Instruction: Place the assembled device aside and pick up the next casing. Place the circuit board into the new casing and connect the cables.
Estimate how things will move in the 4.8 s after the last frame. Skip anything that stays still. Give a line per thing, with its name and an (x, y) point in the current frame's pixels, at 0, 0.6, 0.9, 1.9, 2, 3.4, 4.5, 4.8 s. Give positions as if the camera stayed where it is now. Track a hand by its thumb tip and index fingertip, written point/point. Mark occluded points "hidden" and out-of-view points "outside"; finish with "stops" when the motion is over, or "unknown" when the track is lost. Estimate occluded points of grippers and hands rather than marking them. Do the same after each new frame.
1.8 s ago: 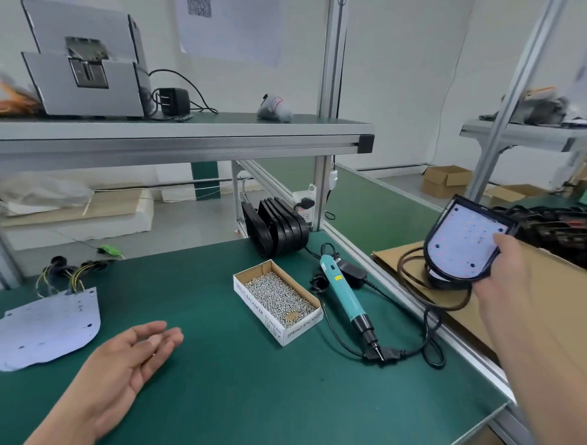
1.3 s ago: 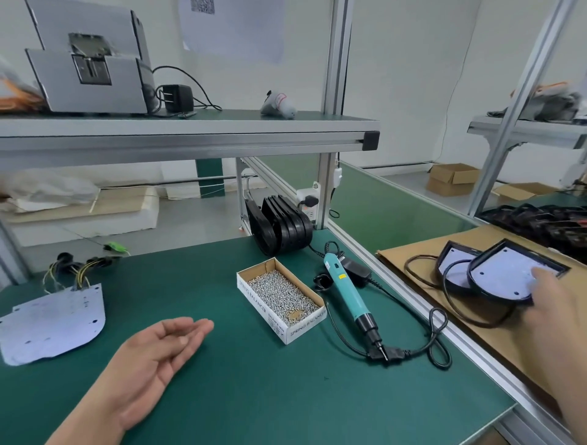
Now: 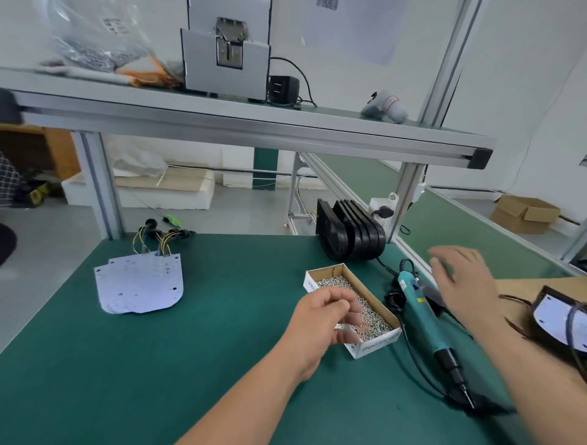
black plastic casing shell: (330, 231) (323, 228) (320, 230) (262, 321) (260, 321) (276, 322) stops
white LED circuit board with black cable: (147, 283) (147, 283) (147, 283) (160, 289) (152, 290) (185, 285) (188, 310) (177, 292)
left hand: (341, 308)/(354, 302) (213, 290)/(215, 276) (179, 292)/(169, 278) (137, 290)/(128, 295) (127, 291)/(126, 297) (113, 297)/(81, 306) (168, 314)/(194, 293) (161, 300)/(176, 284)
right hand: (438, 263)/(431, 257) (329, 231)/(330, 234) (343, 229)/(336, 233) (292, 336)/(292, 331) (291, 333)/(292, 328) (165, 338)/(210, 328) (260, 250)/(269, 260) (265, 300)/(272, 303)

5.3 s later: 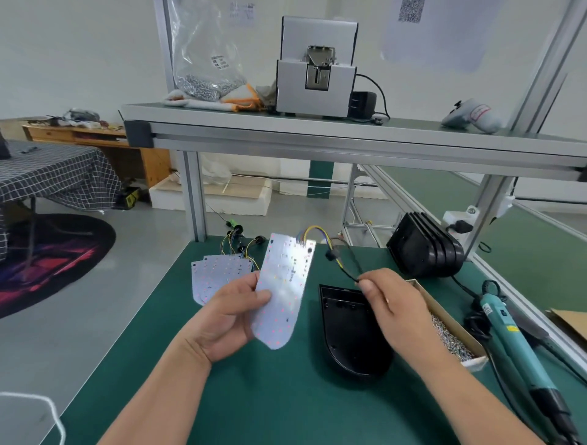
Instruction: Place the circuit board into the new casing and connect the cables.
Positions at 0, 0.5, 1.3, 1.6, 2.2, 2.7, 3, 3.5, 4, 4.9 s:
black plastic casing shell: (353, 330) (353, 330) (353, 330) (353, 330) (353, 330) (353, 330) (353, 330) (353, 330) (370, 338) (371, 336)
white LED circuit board with black cable: (282, 290) (291, 264) (308, 285) (306, 298) (279, 325) (261, 312) (276, 289) (306, 301) (311, 307) (315, 305)
left hand: (273, 295)/(289, 280) (294, 280)/(299, 273) (303, 297)/(320, 286) (298, 306)/(312, 297) (266, 320)/(288, 310) (251, 315)/(272, 305) (269, 296)/(275, 295) (299, 308)/(310, 302) (303, 309)/(312, 305) (304, 308)/(316, 297)
right hand: (365, 278)/(359, 286) (334, 308)/(333, 303) (374, 275)/(362, 270) (371, 264)/(358, 257) (393, 267)/(391, 262) (415, 264)/(410, 260) (401, 257)/(393, 261) (359, 284)/(350, 286) (372, 289)/(365, 295) (371, 286)/(365, 291)

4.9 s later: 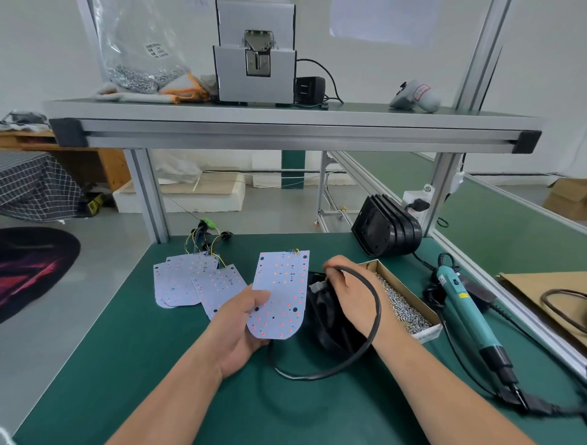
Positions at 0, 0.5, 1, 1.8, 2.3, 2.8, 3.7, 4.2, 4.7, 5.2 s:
black plastic casing shell: (328, 317) (335, 324) (335, 327) (324, 323) (313, 314) (321, 324) (319, 334) (309, 333) (296, 321) (294, 315)
white LED circuit board with black cable: (279, 295) (282, 295) (292, 293) (283, 296) (263, 293) (281, 292) (306, 280) (318, 283) (312, 294) (318, 295)
left hand: (268, 298)/(280, 286) (271, 299)/(285, 285) (281, 294)/(299, 280) (272, 298)/(286, 285) (248, 292)/(264, 284) (265, 289)/(282, 281) (316, 309)/(314, 286) (301, 315)/(293, 280) (293, 318)/(300, 284) (280, 283)/(294, 295)
right hand: (333, 270)/(327, 275) (316, 283)/(320, 284) (321, 294)/(309, 297) (326, 292)/(320, 289) (343, 277)/(323, 274) (298, 280)/(295, 278) (318, 272)/(313, 277) (325, 268)/(314, 270) (320, 276)/(312, 284) (324, 276)/(310, 281)

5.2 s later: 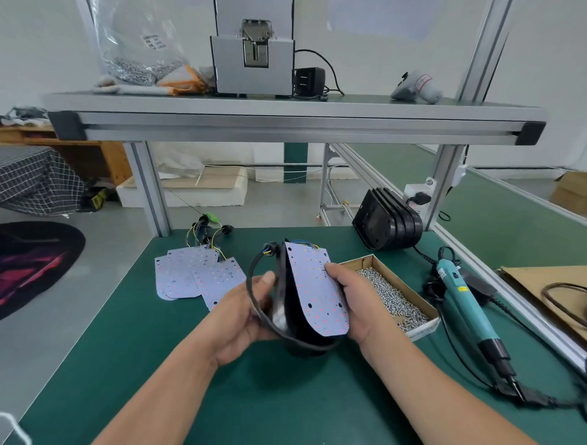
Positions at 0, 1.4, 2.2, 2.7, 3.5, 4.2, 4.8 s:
black plastic casing shell: (292, 307) (279, 336) (312, 305) (323, 298) (316, 302) (307, 320) (305, 316)
white LED circuit board with black cable: (316, 288) (299, 300) (335, 275) (340, 271) (340, 274) (324, 286) (326, 285)
left hand: (278, 276)/(292, 288) (241, 259)/(246, 272) (296, 334)/(299, 330) (272, 307)/(264, 299) (293, 309)/(298, 278) (276, 303)/(287, 283) (285, 283)/(292, 286)
right hand: (322, 269)/(309, 274) (310, 273)/(295, 274) (345, 257)/(330, 257) (345, 257)/(334, 261) (345, 260)/(332, 261) (329, 268)/(316, 273) (329, 266)/(319, 269)

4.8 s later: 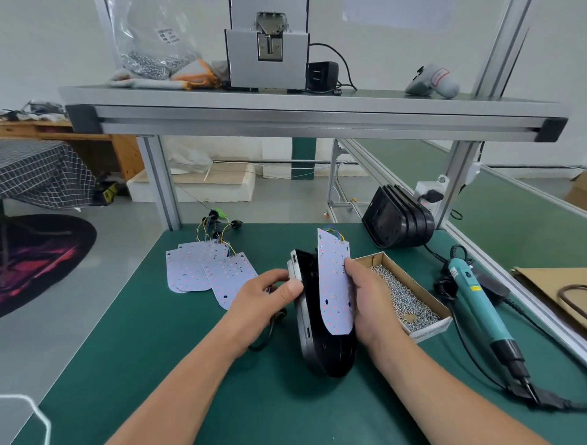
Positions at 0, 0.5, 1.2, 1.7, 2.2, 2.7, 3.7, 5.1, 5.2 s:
black plastic casing shell: (315, 312) (300, 300) (294, 299) (296, 299) (290, 302) (283, 302) (291, 308) stops
white LED circuit board with black cable: (336, 282) (336, 291) (340, 320) (341, 331) (338, 336) (337, 334) (339, 333) (335, 334) (340, 337)
left hand: (297, 279)/(303, 282) (274, 268)/(270, 290) (270, 266)/(276, 271) (272, 269)/(276, 266) (269, 272)/(282, 261) (266, 267)/(280, 263) (276, 271)/(285, 260) (271, 269)/(277, 275) (271, 273)/(273, 279)
right hand: (339, 263)/(329, 265) (335, 253)/(331, 250) (289, 258)/(294, 248) (283, 259)/(276, 251) (279, 262)/(283, 249) (284, 263)/(268, 271) (288, 260)/(275, 267) (288, 271)/(272, 270) (289, 271)/(271, 273)

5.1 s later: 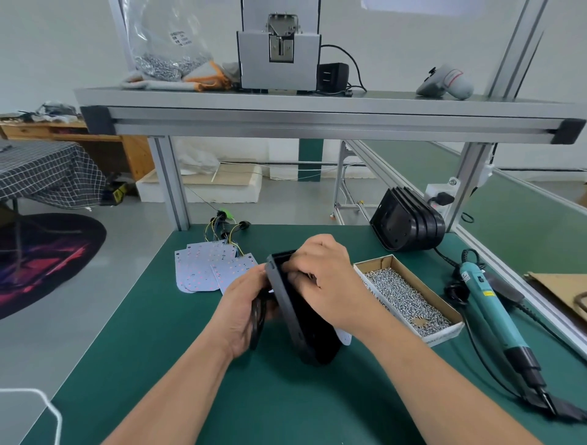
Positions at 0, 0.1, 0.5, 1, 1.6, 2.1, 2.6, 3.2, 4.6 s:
black plastic casing shell: (303, 312) (303, 312) (311, 311) (298, 302) (301, 299) (313, 290) (315, 282) (311, 275) (343, 307)
white LED circuit board with black cable: (344, 337) (350, 340) (363, 343) (337, 307) (343, 324) (340, 303) (329, 299) (320, 286) (344, 317)
left hand: (280, 270)/(285, 276) (280, 274)/(282, 280) (284, 277)/(289, 271) (279, 286)/(289, 276) (288, 292)/(290, 279) (290, 281)/(300, 265) (301, 288)/(311, 268) (301, 271)/(303, 266) (331, 317)/(324, 289)
right hand: (297, 272)/(281, 271) (298, 272)/(280, 274) (298, 281)/(289, 261) (326, 280)/(322, 266) (326, 290)/(325, 285) (342, 268)/(332, 269) (335, 260)/(330, 268) (329, 288)/(329, 268) (334, 274)/(343, 254)

